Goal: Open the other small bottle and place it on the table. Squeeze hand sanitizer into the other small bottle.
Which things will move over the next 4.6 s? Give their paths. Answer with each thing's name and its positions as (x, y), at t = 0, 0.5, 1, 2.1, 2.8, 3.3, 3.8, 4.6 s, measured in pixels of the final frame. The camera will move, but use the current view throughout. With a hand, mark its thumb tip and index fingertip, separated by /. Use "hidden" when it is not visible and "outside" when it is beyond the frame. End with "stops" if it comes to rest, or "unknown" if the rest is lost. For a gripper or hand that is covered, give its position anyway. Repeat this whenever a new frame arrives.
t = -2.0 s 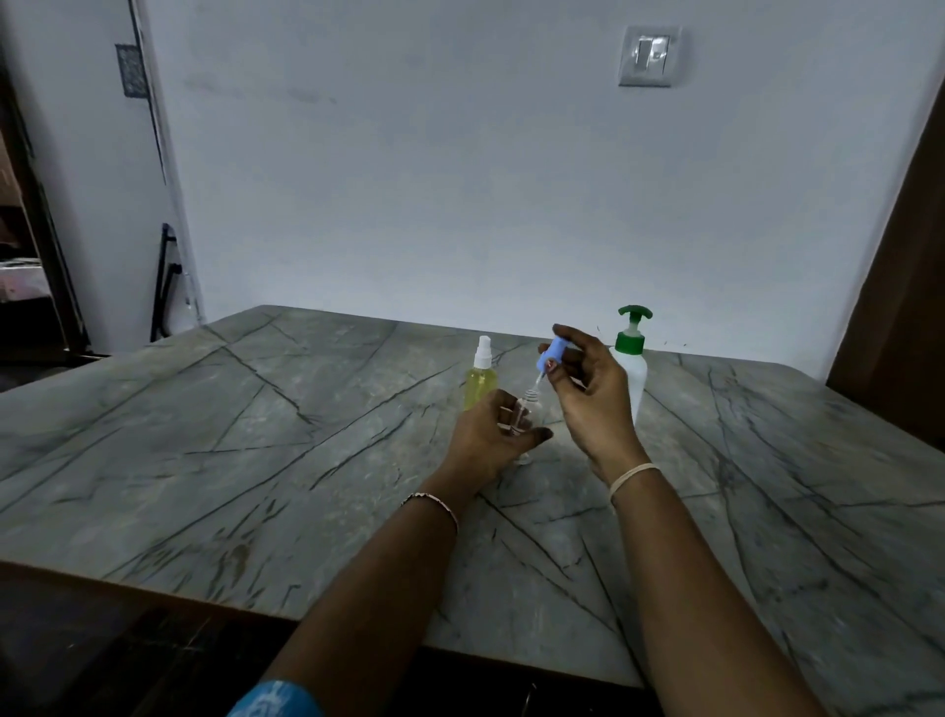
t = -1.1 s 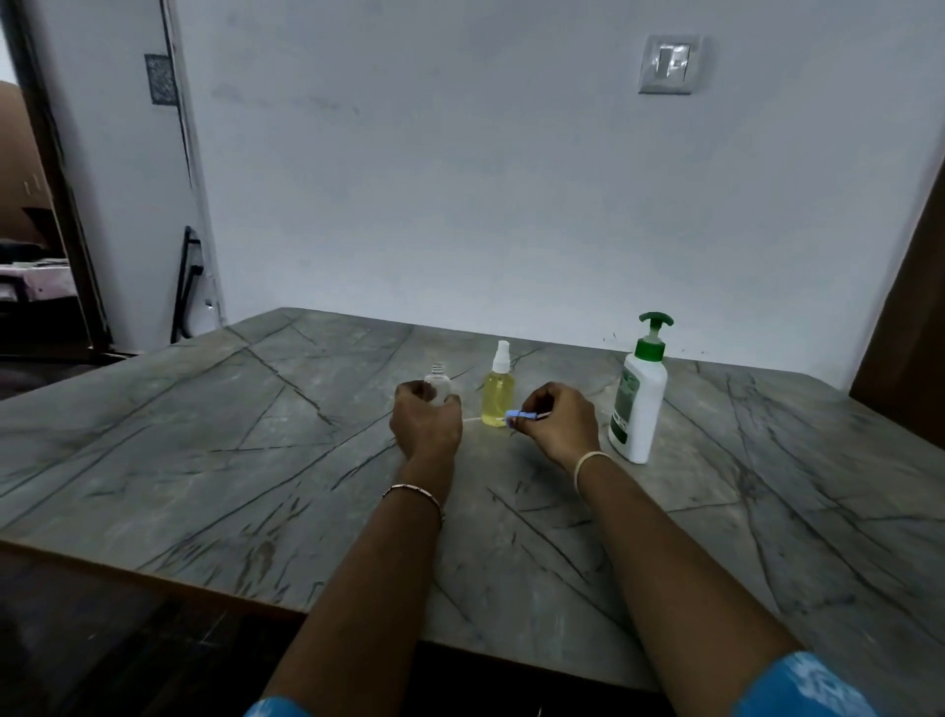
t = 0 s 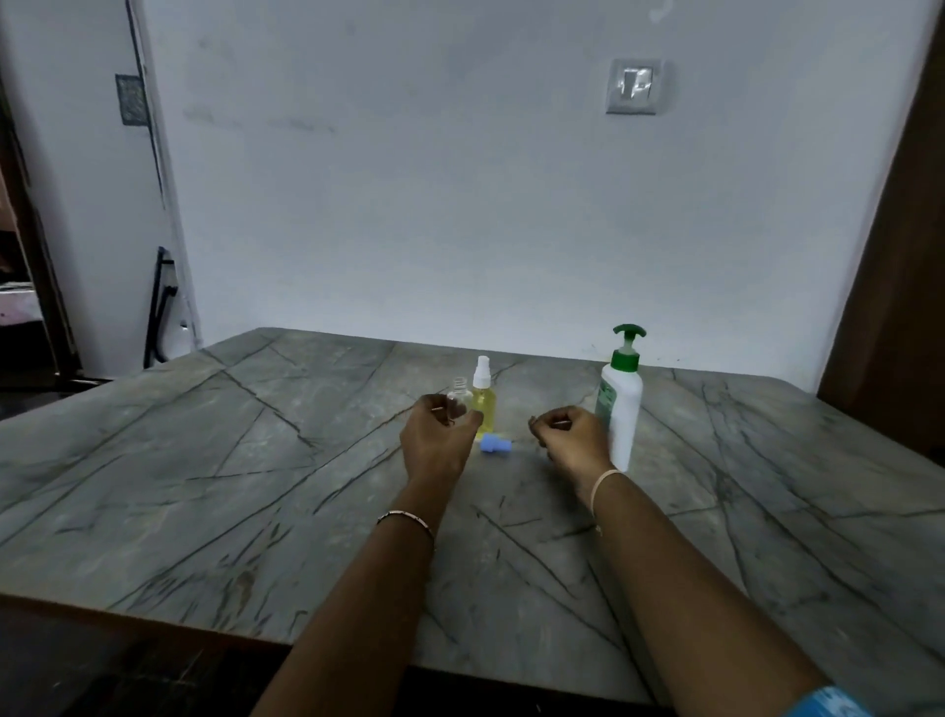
small clear plastic bottle: (459, 405) (547, 445) (555, 447) (552, 444) (551, 450) stops
white sanitizer bottle with green pump: (620, 407) (620, 407) (622, 407) (632, 412) (655, 444) (653, 444) (651, 446) (646, 452)
left hand: (478, 409)/(456, 399) (568, 451)/(547, 431) (573, 455)/(554, 429) (571, 460)/(562, 429) (570, 455)/(566, 426) (570, 446)/(567, 426) (568, 447)/(564, 424) (566, 439)/(562, 426)
right hand: (529, 419)/(538, 422) (628, 442)/(624, 450) (588, 410)/(639, 371) (615, 421)/(609, 327) (612, 441)/(566, 372) (612, 440)/(567, 382) (610, 441)/(563, 386) (598, 457)/(559, 380)

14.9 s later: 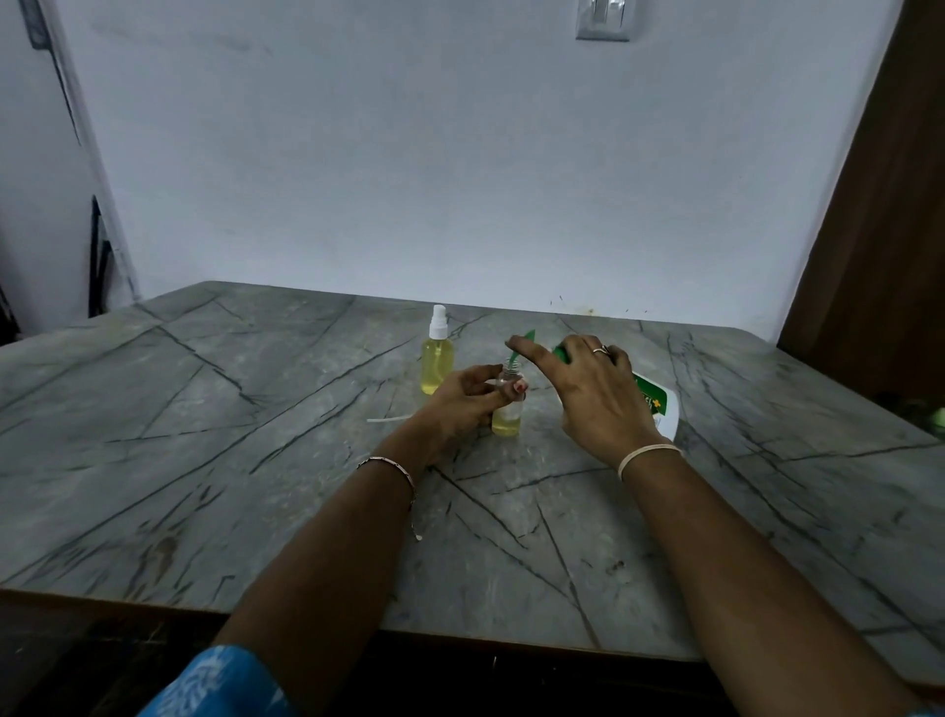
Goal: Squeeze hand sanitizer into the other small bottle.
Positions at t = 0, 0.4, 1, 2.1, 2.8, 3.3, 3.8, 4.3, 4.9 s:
left hand: (520, 388)/(513, 373) (520, 387)/(514, 372) (520, 384)/(512, 373) (520, 387)/(513, 373) (521, 385)/(516, 375) (519, 387)/(514, 376) (520, 385)/(510, 372) (521, 384)/(512, 371) (526, 423)/(521, 382)

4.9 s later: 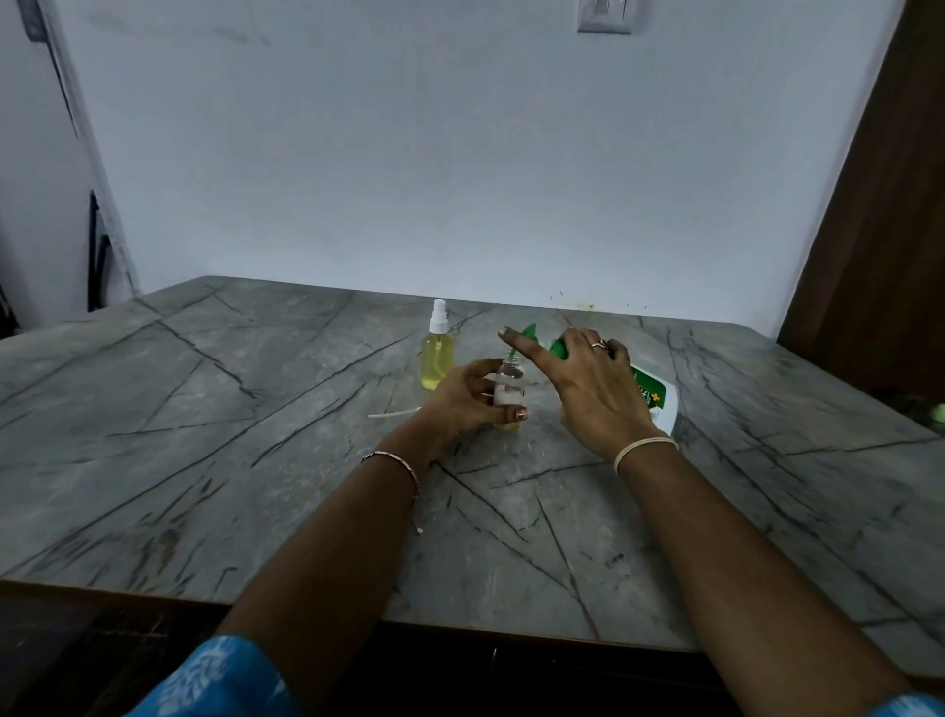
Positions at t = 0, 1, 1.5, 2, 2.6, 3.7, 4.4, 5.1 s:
white sanitizer bottle with green pump: (614, 384) (607, 381) (609, 389) (607, 385) (607, 383) (608, 382) (593, 399) (597, 401)
right hand: (572, 380)/(514, 318) (568, 385)/(517, 329) (568, 392)/(523, 308) (566, 389)/(522, 322) (566, 386)/(519, 325) (567, 388)/(518, 328) (534, 409)/(553, 299) (537, 414)/(534, 304)

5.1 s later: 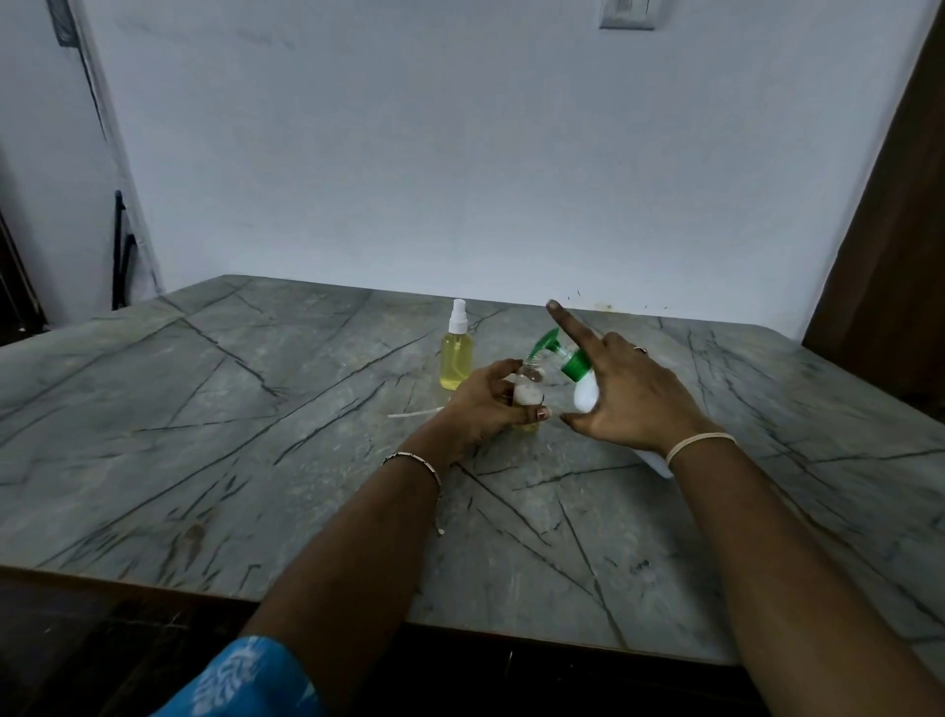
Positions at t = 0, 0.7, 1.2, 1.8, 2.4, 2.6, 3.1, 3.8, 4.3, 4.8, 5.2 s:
white sanitizer bottle with green pump: (620, 404) (633, 390) (638, 384) (633, 389) (631, 391) (633, 390) (631, 391) (627, 390) (622, 388) (621, 390) (630, 392)
right hand: (558, 416)/(556, 304) (581, 396)/(540, 320) (586, 393)/(533, 317) (576, 399)/(534, 315) (575, 396)/(537, 321) (575, 396)/(533, 315) (574, 397)/(537, 321) (567, 398)/(535, 329) (564, 398)/(537, 336) (563, 398)/(536, 333) (568, 397)/(533, 322)

